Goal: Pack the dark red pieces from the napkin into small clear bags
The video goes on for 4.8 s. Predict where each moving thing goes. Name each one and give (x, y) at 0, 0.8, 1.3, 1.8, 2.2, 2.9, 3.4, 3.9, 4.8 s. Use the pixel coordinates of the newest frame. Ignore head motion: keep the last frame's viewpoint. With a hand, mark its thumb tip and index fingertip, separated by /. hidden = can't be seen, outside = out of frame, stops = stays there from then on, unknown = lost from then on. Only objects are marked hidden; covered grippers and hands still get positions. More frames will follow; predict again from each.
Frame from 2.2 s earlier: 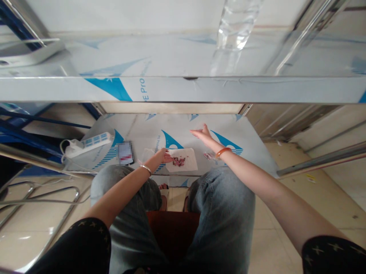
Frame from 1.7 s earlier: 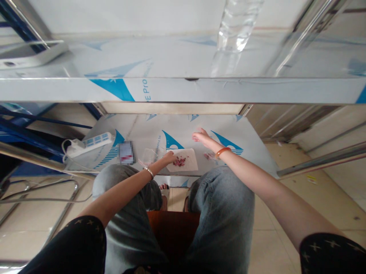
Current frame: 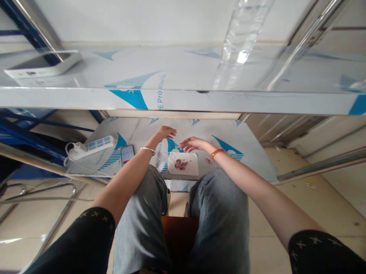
small clear plastic bag: (178, 142) (180, 140) (180, 140) (181, 140) (181, 139) (182, 138) (182, 134) (183, 135) (181, 139)
left hand: (177, 129)/(175, 133) (178, 144)/(177, 145) (178, 143)/(176, 143) (180, 141)/(177, 145) (178, 139)/(177, 140) (181, 140)/(180, 143) (181, 142)/(180, 142) (181, 143)/(182, 146) (181, 150)/(180, 151)
right hand: (180, 145)/(180, 148) (186, 144)/(185, 145) (186, 147)/(185, 147) (187, 147)/(185, 146) (186, 143)/(184, 145) (185, 143)/(184, 144) (185, 142)/(183, 143) (184, 144)/(183, 145) (182, 148)/(182, 150)

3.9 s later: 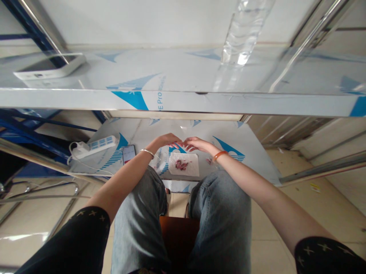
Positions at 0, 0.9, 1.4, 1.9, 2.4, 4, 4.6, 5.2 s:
small clear plastic bag: (184, 135) (182, 140) (175, 150) (155, 159) (149, 161) hidden hidden hidden
left hand: (182, 143)/(182, 147) (181, 150)/(181, 152) (171, 156)/(171, 155) (152, 162)/(152, 159) (155, 160)/(150, 159) (183, 149)/(182, 147) (179, 150)/(179, 151) (186, 140)/(183, 145)
right hand: (185, 144)/(183, 145) (183, 148)/(183, 150) (174, 153)/(182, 154) (163, 168)/(162, 165) (163, 173)/(157, 169) unknown

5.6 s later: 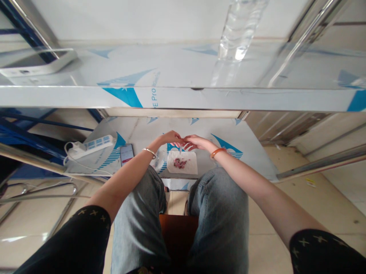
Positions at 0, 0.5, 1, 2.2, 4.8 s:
small clear plastic bag: (182, 143) (182, 143) (182, 143) (180, 140) (181, 127)
left hand: (185, 143)/(182, 144) (181, 144)/(181, 145) (182, 141)/(181, 144) (177, 138)/(177, 138) unknown
right hand: (182, 141)/(181, 144) (181, 142)/(180, 144) (182, 140)/(180, 142) (180, 139)/(180, 143) (174, 130)/(180, 119)

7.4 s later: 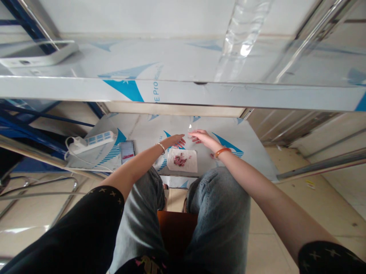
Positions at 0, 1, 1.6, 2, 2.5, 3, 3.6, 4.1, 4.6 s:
small clear plastic bag: (190, 132) (177, 140) (179, 143) (178, 143) (180, 143) (179, 142) (180, 138) stops
left hand: (187, 132)/(186, 141) (173, 135)/(174, 135) (175, 139)/(175, 139) (172, 142)/(173, 142) (172, 146)/(174, 145) (173, 142)/(175, 141) (175, 142)/(174, 143) stops
right hand: (189, 134)/(191, 134) (180, 148)/(181, 148) (184, 153)/(185, 153) (185, 148)/(184, 149) (185, 151)/(186, 151) (184, 152)/(186, 152) (185, 146)/(184, 147) (187, 142)/(185, 142) (188, 145)/(185, 145)

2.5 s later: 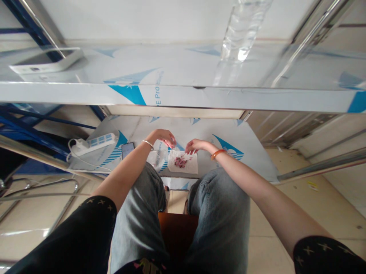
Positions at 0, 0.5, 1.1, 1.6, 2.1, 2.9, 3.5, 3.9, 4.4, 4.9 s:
small clear plastic bag: (180, 145) (180, 144) (181, 139) (180, 136) (181, 138) (182, 138) stops
left hand: (173, 148)/(175, 147) (174, 144)/(175, 142) (175, 144)/(175, 144) (178, 145)/(177, 145) (177, 142)/(177, 143) (179, 145)/(178, 146) (182, 145)/(180, 146) unknown
right hand: (186, 153)/(186, 153) (184, 153)/(186, 153) (185, 148)/(185, 148) (187, 143)/(185, 143) (188, 146)/(185, 147) (186, 145)/(185, 146) (187, 145)/(185, 146) (185, 145)/(185, 146) stops

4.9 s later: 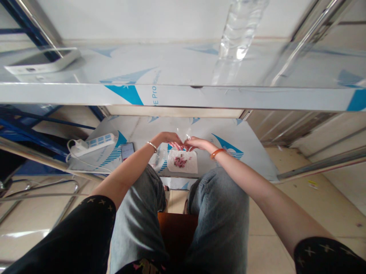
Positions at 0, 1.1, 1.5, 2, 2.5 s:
small clear plastic bag: (183, 136) (147, 158) (147, 159) (150, 161) (149, 161)
left hand: (182, 147)/(182, 150) (154, 161)/(151, 160) (146, 167)/(141, 163) (158, 163)/(154, 145) (159, 155)/(152, 150)
right hand: (184, 146)/(184, 148) (176, 149)/(180, 153) (181, 148)/(184, 151) (187, 147)/(189, 150) (191, 145)/(193, 148)

